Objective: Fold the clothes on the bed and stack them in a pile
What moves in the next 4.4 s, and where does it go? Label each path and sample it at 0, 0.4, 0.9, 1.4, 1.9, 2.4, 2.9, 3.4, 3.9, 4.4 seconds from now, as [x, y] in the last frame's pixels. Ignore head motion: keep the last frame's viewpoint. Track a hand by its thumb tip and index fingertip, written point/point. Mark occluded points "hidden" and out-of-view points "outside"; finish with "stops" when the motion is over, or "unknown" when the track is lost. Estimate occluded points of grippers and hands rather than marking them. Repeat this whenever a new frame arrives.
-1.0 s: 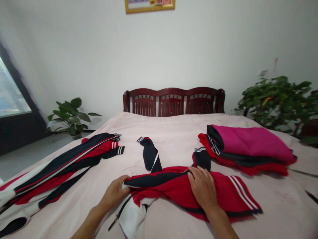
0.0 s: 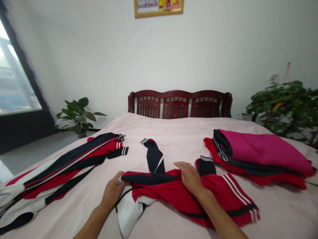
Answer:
red, navy and white track jacket: [175, 191] [173, 191] [177, 193] [178, 195] [177, 191] [158, 147] [169, 160] [162, 172] [162, 173] [165, 177]
left hand: [126, 179]/[128, 178] [120, 178]/[122, 174] [118, 174]/[119, 171] [122, 169]/[122, 169] [123, 151]/[119, 146] unknown
right hand: [185, 171]/[174, 163] [161, 166]/[158, 168] [199, 178]/[189, 174] [188, 183]/[181, 173] [153, 173]/[155, 170] [162, 131]/[161, 129] unknown

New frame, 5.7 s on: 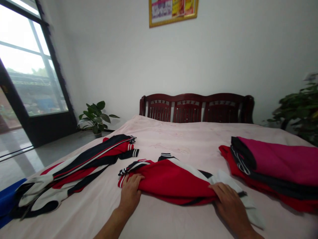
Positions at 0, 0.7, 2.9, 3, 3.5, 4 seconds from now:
red, navy and white track jacket: [176, 183] [178, 184] [177, 171] [173, 169] [175, 167] [176, 169]
left hand: [136, 190]/[145, 178] [159, 167]/[160, 158] unknown
right hand: [219, 198]/[209, 188] [222, 206]/[209, 192] [196, 143]/[194, 138] [199, 174]/[194, 165] [216, 185]/[203, 176] [191, 203]/[180, 193]

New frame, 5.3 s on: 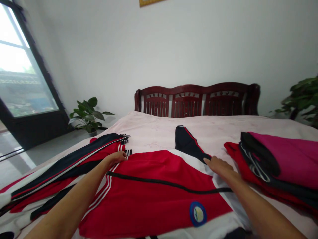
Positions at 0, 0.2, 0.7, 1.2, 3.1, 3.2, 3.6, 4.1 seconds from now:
red, navy and white track jacket: [166, 191] [167, 190] [169, 183] [167, 189] [163, 194] [163, 196] [168, 200] [168, 195]
left hand: [126, 160]/[126, 160] [125, 156]/[126, 155] [143, 159]/[143, 152] [133, 174]/[135, 168] [100, 191]/[99, 184] [99, 193]/[99, 185] [95, 195]/[97, 189] [136, 192]/[139, 180]
right hand: [206, 158]/[212, 161] [207, 162]/[207, 163] [206, 164]/[207, 157] [201, 189]/[196, 186] outside outside outside [230, 208]/[227, 193]

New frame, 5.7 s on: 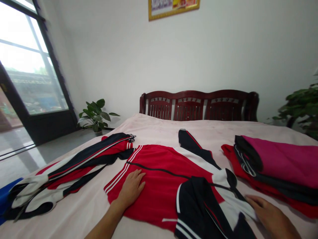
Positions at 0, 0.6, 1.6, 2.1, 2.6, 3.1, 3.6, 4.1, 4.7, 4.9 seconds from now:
left hand: [144, 181]/[145, 174] [144, 181]/[146, 174] [143, 180]/[145, 174] [125, 165]/[126, 163] [132, 164]/[130, 165] [127, 163]/[125, 166] [145, 163]/[145, 161] [145, 171]/[147, 162] [145, 173]/[146, 165] [145, 173]/[146, 164]
right hand: [248, 196]/[246, 199] [234, 194]/[237, 200] [245, 189]/[239, 184] unknown

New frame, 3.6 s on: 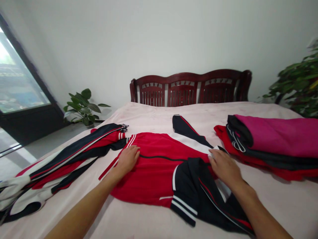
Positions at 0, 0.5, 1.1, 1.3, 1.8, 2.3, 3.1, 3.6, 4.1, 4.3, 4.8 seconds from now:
left hand: [138, 152]/[139, 149] [140, 158]/[141, 150] [140, 161]/[140, 152] [140, 161]/[140, 152] [139, 161]/[140, 153] [139, 161]/[140, 153] [139, 161]/[140, 153] [138, 162]/[138, 154] [121, 166]/[119, 158] [122, 163]/[117, 156] [119, 167]/[118, 157]
right hand: [212, 156]/[210, 151] [207, 163]/[207, 155] [207, 163]/[207, 155] [207, 163]/[207, 155] [207, 163]/[207, 155] [207, 163]/[207, 155] [207, 163]/[206, 155] [207, 163]/[207, 155] [221, 183]/[212, 170] [234, 223]/[211, 193] [230, 203]/[216, 196]

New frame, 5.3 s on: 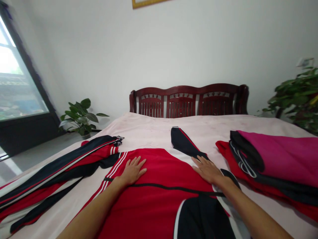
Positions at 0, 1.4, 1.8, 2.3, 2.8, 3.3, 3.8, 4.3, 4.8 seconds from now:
red, navy and white track jacket: [166, 196] [167, 195] [167, 195] [168, 196] [171, 199] [169, 203] [169, 210] [164, 208] [163, 204]
left hand: [146, 168]/[146, 160] [126, 170]/[130, 168] [165, 169]/[166, 159] [170, 170]/[169, 176] [184, 161]/[186, 158] [185, 160]/[190, 163] [173, 194]/[174, 186] [155, 160]/[153, 158] [120, 154]/[118, 151]
right hand: [192, 166]/[191, 158] [211, 165]/[207, 162] unknown

